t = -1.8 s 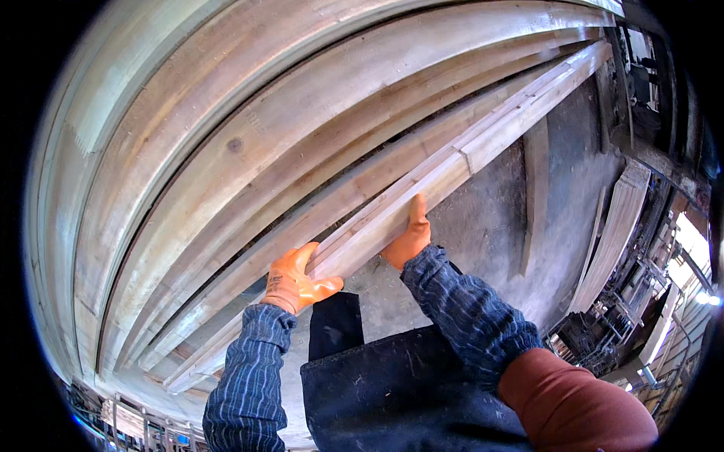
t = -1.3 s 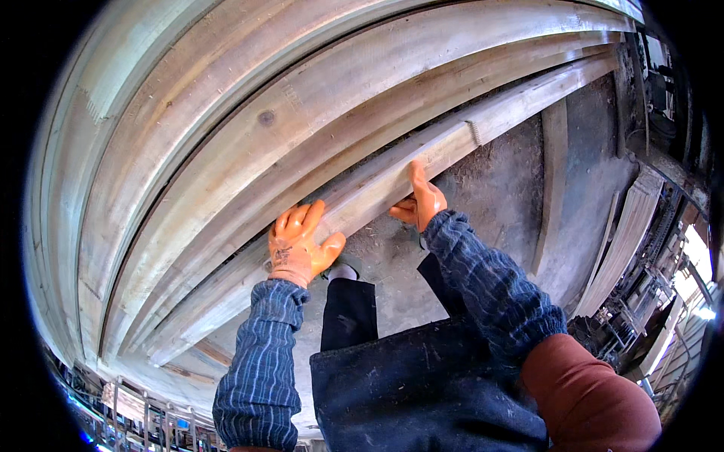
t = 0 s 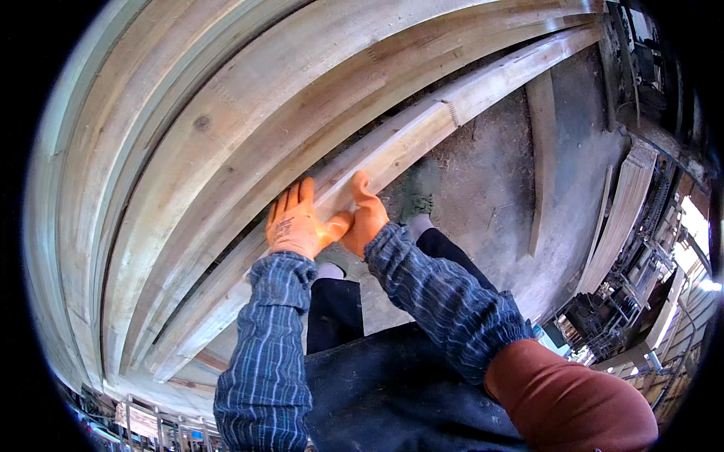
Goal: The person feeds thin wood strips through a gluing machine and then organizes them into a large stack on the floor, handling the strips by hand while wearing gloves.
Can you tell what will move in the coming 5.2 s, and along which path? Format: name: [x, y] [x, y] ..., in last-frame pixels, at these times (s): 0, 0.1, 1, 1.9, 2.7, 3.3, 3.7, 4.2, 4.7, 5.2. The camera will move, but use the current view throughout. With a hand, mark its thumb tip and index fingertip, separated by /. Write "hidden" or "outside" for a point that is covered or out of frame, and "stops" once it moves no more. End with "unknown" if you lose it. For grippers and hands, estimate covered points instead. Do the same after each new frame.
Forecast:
bundle of pale wood strips: [334, 192] [335, 194] [383, 215] outside hidden hidden hidden hidden hidden hidden
left hand: [345, 220]/[307, 179] [346, 221]/[307, 178] [355, 276]/[319, 230] outside unknown
right hand: [361, 170]/[333, 177] [360, 174]/[333, 178] [421, 202]/[382, 200] unknown

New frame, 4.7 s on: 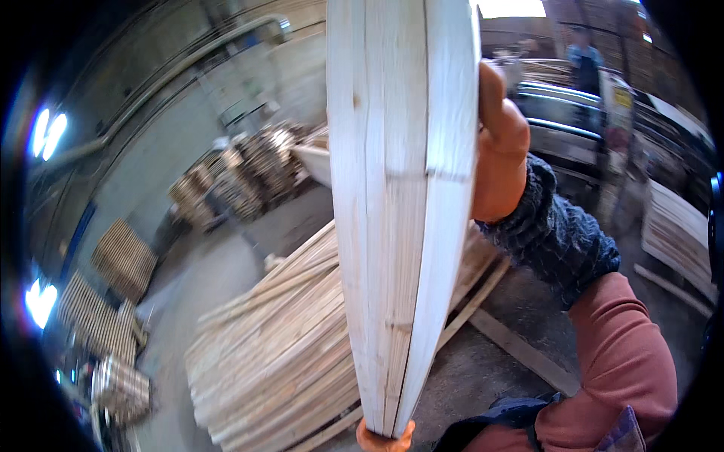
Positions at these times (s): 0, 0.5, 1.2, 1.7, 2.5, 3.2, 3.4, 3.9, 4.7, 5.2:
bundle of pale wood strips: [394, 271] [524, 260] [510, 224] [530, 186] [526, 170] [536, 146] [539, 140] [542, 137] [538, 132] [536, 131]
left hand: [401, 423]/[378, 411] [459, 393]/[431, 380] [473, 302]/[456, 283] [494, 273]/[475, 258] [515, 209]/[504, 204] [508, 202]/[494, 194] [511, 205]/[497, 193] [534, 186]/[517, 174] [532, 181]/[514, 169] [524, 190]/[509, 197]
right hand: [490, 90]/[411, 35] [562, 190]/[524, 194] [540, 204]/[512, 207] [550, 169]/[532, 176] [526, 200]/[507, 182] [543, 174]/[522, 165] [544, 165]/[526, 155] [528, 182]/[514, 170] [542, 163]/[522, 153] [538, 154]/[520, 148]

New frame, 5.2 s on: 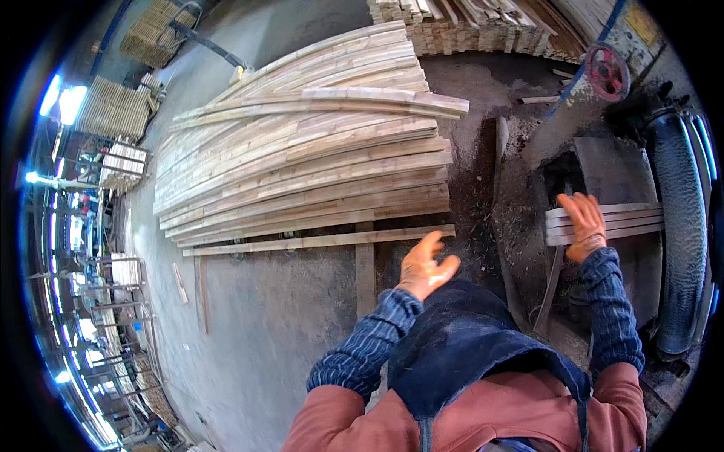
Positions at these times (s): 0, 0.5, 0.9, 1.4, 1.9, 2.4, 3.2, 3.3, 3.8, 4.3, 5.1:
bundle of pale wood strips: [617, 221] [627, 193] hidden hidden hidden hidden hidden hidden hidden hidden hidden
bundle of pale wood strips: hidden hidden [325, 212] [365, 218] [342, 215] [281, 215] [294, 221] [310, 227] [385, 263] [453, 245] [422, 251]
left hand: [453, 262]/[434, 236] [362, 297]/[351, 299] [360, 265]/[357, 266] [321, 226]/[330, 230] [318, 231]/[331, 231] [352, 252]/[367, 254] [294, 270]/[307, 247] [299, 271]/[304, 249] [254, 267]/[257, 241] [268, 250]/[269, 223] [388, 282]/[378, 234]
right hand: [572, 240]/[561, 194] [539, 234]/[564, 219] [462, 241]/[473, 234] [459, 215]/[463, 212] [461, 223]/[467, 219] [351, 236]/[361, 235] [408, 272]/[403, 234] [416, 279]/[403, 241] [398, 270]/[365, 229] [498, 265]/[476, 216] [525, 269]/[498, 231]

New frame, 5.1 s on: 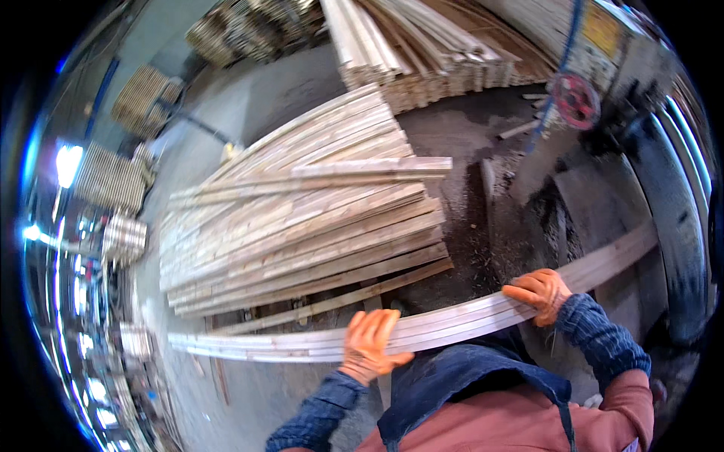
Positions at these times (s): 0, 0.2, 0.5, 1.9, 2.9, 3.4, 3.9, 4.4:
bundle of pale wood strips: [436, 329] [431, 331] [441, 324] [477, 311] [523, 254] [523, 254] hidden hidden
bundle of pale wood strips: hidden hidden hidden hidden [314, 279] [359, 270] [347, 275] [337, 285]
left hand: [407, 354]/[392, 313] [337, 360]/[324, 326] [382, 355]/[377, 313] [322, 360]/[304, 329] [309, 312]/[314, 316] [302, 275]/[318, 281] [302, 274]/[315, 276] [293, 289]/[309, 287]
right hand: [535, 316]/[504, 289] [555, 304]/[529, 281] [556, 292]/[540, 267] [558, 294]/[537, 259] [470, 342]/[492, 330] [448, 243]/[466, 236] [464, 231]/[466, 233] [458, 245]/[460, 251]

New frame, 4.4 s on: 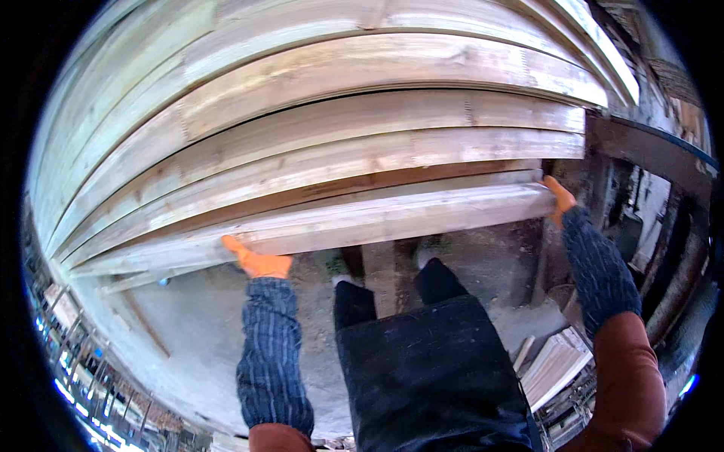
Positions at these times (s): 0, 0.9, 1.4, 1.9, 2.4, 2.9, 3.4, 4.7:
bundle of pale wood strips: [334, 226] [337, 256] [214, 354] [175, 427] outside outside [624, 406] [614, 405]
left hand: [222, 237]/[251, 215] [253, 267]/[279, 266] [214, 350]/[234, 310] outside/[356, 451] [219, 401]/[211, 352] [184, 444]/[164, 430] outside outside
right hand: [547, 176]/[536, 178] [566, 197]/[557, 205] [537, 285]/[540, 272] outside/[282, 372] outside/[515, 432] [523, 436]/outside [624, 379]/[662, 374] [585, 412]/[599, 425]

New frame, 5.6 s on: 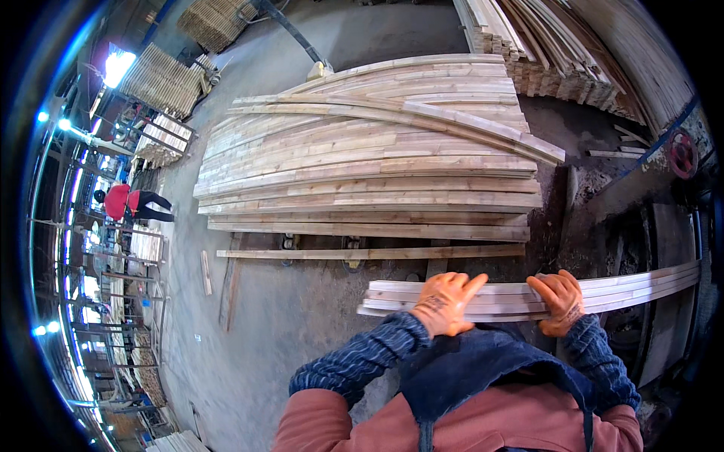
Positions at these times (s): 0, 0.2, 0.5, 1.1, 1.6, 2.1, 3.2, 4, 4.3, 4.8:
bundle of pale wood strips: [588, 296] [604, 294] [614, 291] [653, 268] [653, 268] hidden hidden hidden hidden hidden
bundle of pale wood strips: [356, 202] [356, 202] [356, 202] [356, 202] [447, 178] [453, 187] [318, 194] [331, 198] [398, 239] [541, 279]
left hand: [470, 323]/[480, 275] [512, 307]/[513, 266] [479, 274]/[480, 262] [374, 242]/[371, 246] [368, 197]/[381, 207] [367, 200]/[381, 206] [393, 265]/[389, 254] [326, 269]/[347, 247] [332, 273]/[343, 251] [367, 259]/[372, 236]
right hand: [548, 319]/[533, 280] [517, 325]/[504, 282] [556, 328]/[545, 289] [525, 314]/[545, 313] [539, 206]/[555, 203] [537, 220]/[534, 210] [358, 246]/[359, 238] [465, 300]/[458, 264] [477, 311]/[460, 268] [556, 302]/[558, 258]

